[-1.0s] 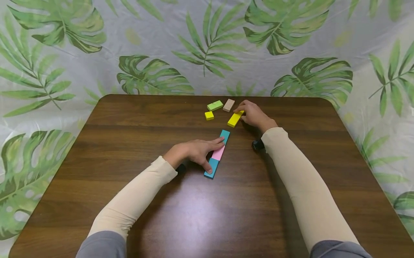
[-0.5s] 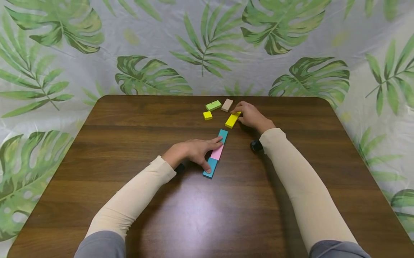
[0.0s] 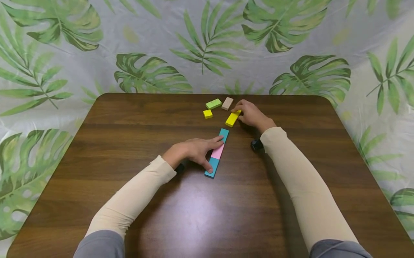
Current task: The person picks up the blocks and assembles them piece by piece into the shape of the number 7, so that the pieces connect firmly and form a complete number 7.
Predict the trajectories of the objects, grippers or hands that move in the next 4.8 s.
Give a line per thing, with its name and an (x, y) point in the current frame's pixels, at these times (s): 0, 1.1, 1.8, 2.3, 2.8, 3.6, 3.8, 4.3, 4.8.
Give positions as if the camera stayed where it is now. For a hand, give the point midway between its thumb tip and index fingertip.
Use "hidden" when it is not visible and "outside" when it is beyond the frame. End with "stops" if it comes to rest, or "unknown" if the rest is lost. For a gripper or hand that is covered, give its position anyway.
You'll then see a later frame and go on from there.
right hand: (238, 115) (233, 119) (233, 120) (233, 121) (233, 121) (233, 120) (234, 119) (258, 106) (260, 111)

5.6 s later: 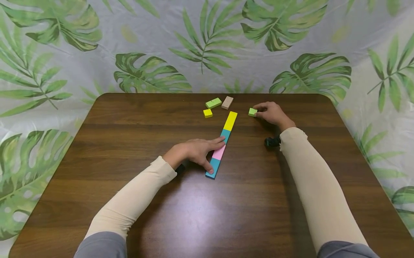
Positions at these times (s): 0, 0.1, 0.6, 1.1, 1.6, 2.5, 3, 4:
small green block: (253, 112) (253, 112) (253, 112) (251, 111) (249, 110) (243, 109) (240, 109) (235, 108)
right hand: (256, 111) (256, 112) (256, 112) (255, 111) (253, 110) (247, 108) unknown

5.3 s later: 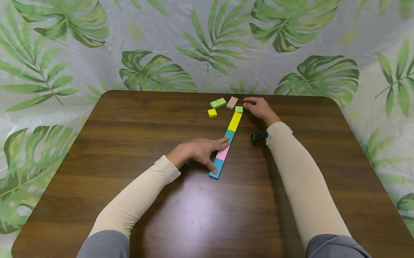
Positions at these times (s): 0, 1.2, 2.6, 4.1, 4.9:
tan wooden block: (232, 102) (229, 104) (201, 112) (199, 111) (192, 112)
long green block: (218, 103) (218, 103) (195, 108) (185, 107) (185, 107)
small yellow block: (212, 113) (212, 113) (206, 121) (198, 122) (191, 121)
right hand: (245, 103) (232, 102) (206, 111) (201, 116) (199, 111)

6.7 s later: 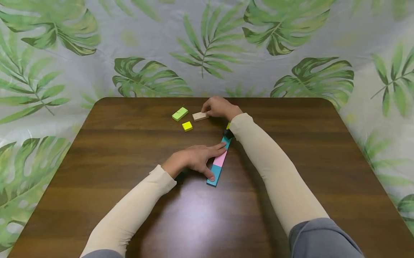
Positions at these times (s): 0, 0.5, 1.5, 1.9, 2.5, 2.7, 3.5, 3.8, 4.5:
tan wooden block: (201, 115) (201, 117) (216, 113) (219, 112) (222, 112) stops
right hand: (207, 114) (208, 114) (223, 112) (226, 112) (230, 112) stops

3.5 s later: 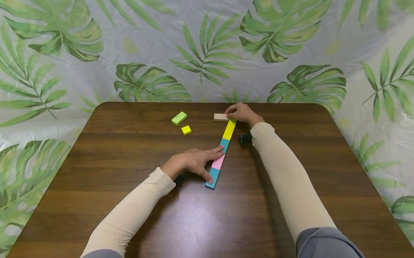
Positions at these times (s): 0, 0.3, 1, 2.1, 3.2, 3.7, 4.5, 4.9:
left hand: (223, 166) (223, 165) (223, 165) (223, 165) (223, 164) (223, 165) (205, 140) (180, 116)

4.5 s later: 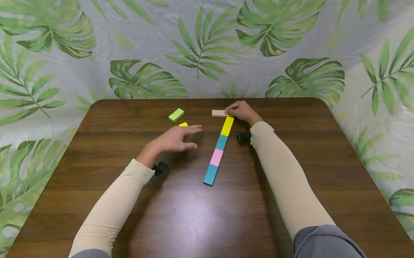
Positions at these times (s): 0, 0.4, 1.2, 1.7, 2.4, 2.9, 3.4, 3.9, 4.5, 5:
long green block: (177, 115) (177, 115) (177, 115) (178, 115) (184, 116) (188, 115) (195, 117) (196, 116) (201, 115) (203, 115)
left hand: (202, 137) (177, 113) (176, 116) (177, 116) (183, 116) (186, 116) (193, 117) (195, 116) (199, 114) (201, 114)

